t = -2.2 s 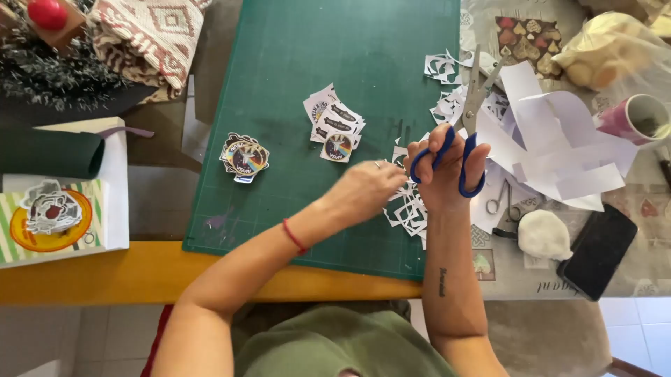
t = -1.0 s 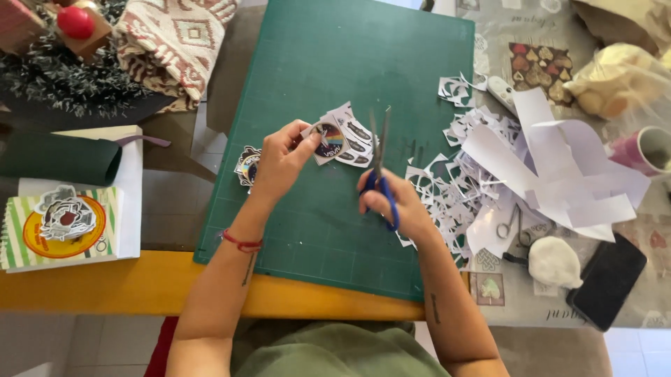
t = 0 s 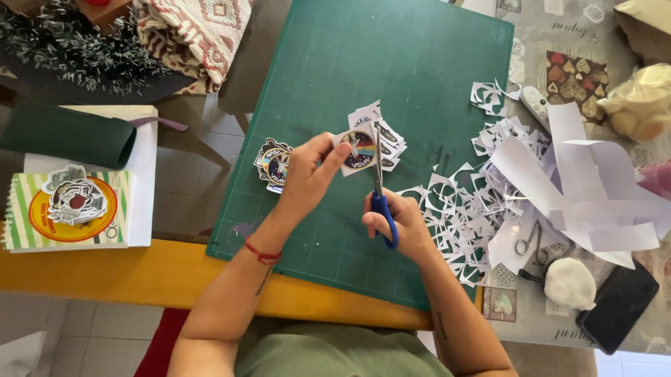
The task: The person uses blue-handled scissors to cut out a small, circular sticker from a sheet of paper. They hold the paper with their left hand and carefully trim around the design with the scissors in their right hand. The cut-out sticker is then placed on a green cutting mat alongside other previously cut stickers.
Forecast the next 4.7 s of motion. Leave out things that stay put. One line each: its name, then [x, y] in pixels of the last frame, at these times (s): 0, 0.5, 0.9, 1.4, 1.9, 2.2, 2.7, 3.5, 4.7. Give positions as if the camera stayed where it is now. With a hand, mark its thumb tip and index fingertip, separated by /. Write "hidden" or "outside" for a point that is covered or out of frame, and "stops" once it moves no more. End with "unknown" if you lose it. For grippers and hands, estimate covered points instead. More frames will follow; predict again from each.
round rainbow sticker: [356, 151] [363, 160] [363, 163] stops
left hand: [345, 146]/[341, 162] [368, 162]/[353, 178] [367, 166]/[347, 184] [365, 169]/[348, 188] [365, 173]/[349, 192] [366, 159]/[358, 183] [370, 161]/[356, 178] [368, 161]/[353, 180] [365, 160]/[359, 182]

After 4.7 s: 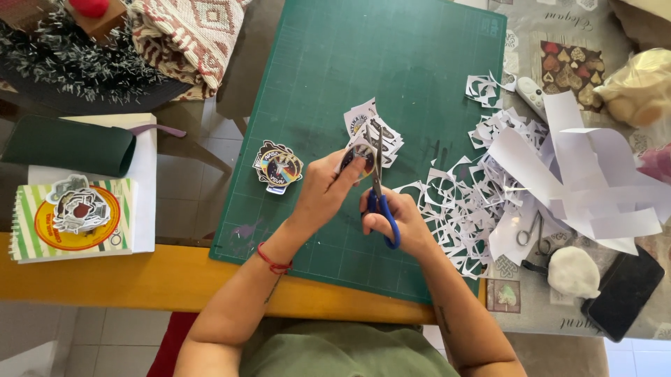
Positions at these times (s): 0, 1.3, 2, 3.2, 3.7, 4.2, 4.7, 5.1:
round rainbow sticker: [358, 163] [351, 172] [355, 168] [350, 175] [356, 159] [359, 164] [357, 166] [355, 168]
left hand: [360, 158]/[356, 179] [359, 175]/[340, 194] [361, 160]/[349, 183] [358, 171]/[342, 191] [358, 157]/[353, 183] [361, 160]/[351, 190] [360, 165]/[346, 192] [359, 169]/[350, 193]

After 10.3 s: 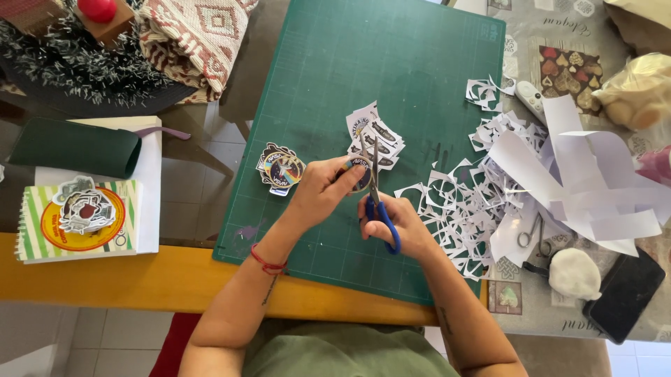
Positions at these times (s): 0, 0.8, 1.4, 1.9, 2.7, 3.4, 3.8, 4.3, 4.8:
left hand: [361, 168]/[349, 190] [359, 174]/[345, 196] [368, 172]/[358, 185] [358, 163]/[355, 181] [357, 165]/[349, 184] [357, 172]/[339, 190] [366, 185]/[342, 194] [352, 160]/[350, 177] [356, 162]/[352, 181]

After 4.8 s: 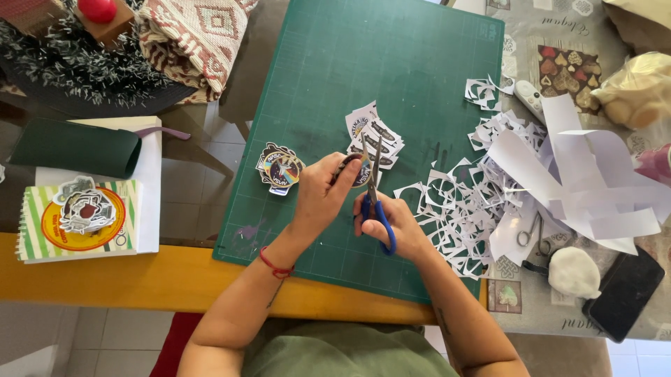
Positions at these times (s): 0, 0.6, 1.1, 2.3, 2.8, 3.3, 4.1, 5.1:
blue-handled scissors: [372, 197] [372, 197] [373, 197] [373, 197] [404, 178] [428, 172] [439, 169] [412, 171]
round rainbow sticker: [354, 170] [354, 171] [355, 172] [351, 174] [316, 171] [288, 169] stops
white paper offcut with round hole: hidden hidden hidden hidden [346, 194] [349, 193] [362, 197] [362, 197]
black oblong sticker on white paper: hidden hidden hidden hidden [376, 145] [376, 145] [376, 145] [353, 130]
left hand: [355, 162]/[351, 180] [356, 161]/[348, 184] [357, 162]/[346, 185] [354, 166]/[348, 181] [296, 164]/[292, 148] [345, 187]/[336, 173] [364, 160]/[354, 138] [344, 138]/[335, 151]
right hand: [359, 227]/[353, 214] [350, 228]/[354, 210] [354, 228]/[354, 213] [358, 229]/[361, 221] [388, 202]/[378, 197] [414, 188]/[398, 187] [426, 184]/[407, 183] [394, 182]/[387, 180]

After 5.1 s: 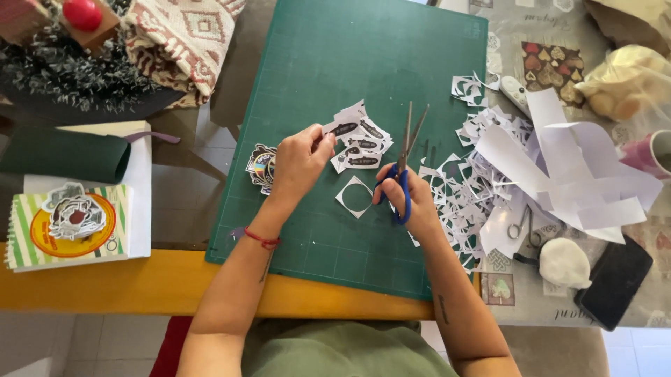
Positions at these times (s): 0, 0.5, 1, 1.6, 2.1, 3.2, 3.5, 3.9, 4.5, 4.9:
blue-handled scissors: [402, 168] [379, 179] [372, 185] [371, 187] stops
black oblong sticker on white paper: [343, 129] [359, 151] [352, 147] [351, 153] [351, 153] [347, 146] [347, 146] [347, 146] [354, 152] [359, 158]
left hand: [334, 138]/[325, 151] [348, 155]/[332, 167] [347, 143]/[342, 165] [356, 153]/[340, 166] [357, 153]/[340, 168] [348, 144]/[340, 168] [347, 144]/[339, 166] [346, 143]/[339, 166] [354, 151]/[344, 169] [357, 153]/[346, 173]
right hand: [384, 179]/[377, 178] [361, 204]/[361, 196] [355, 209]/[357, 205] [354, 213]/[351, 202] [354, 212]/[353, 204] [351, 219]/[354, 214] stops

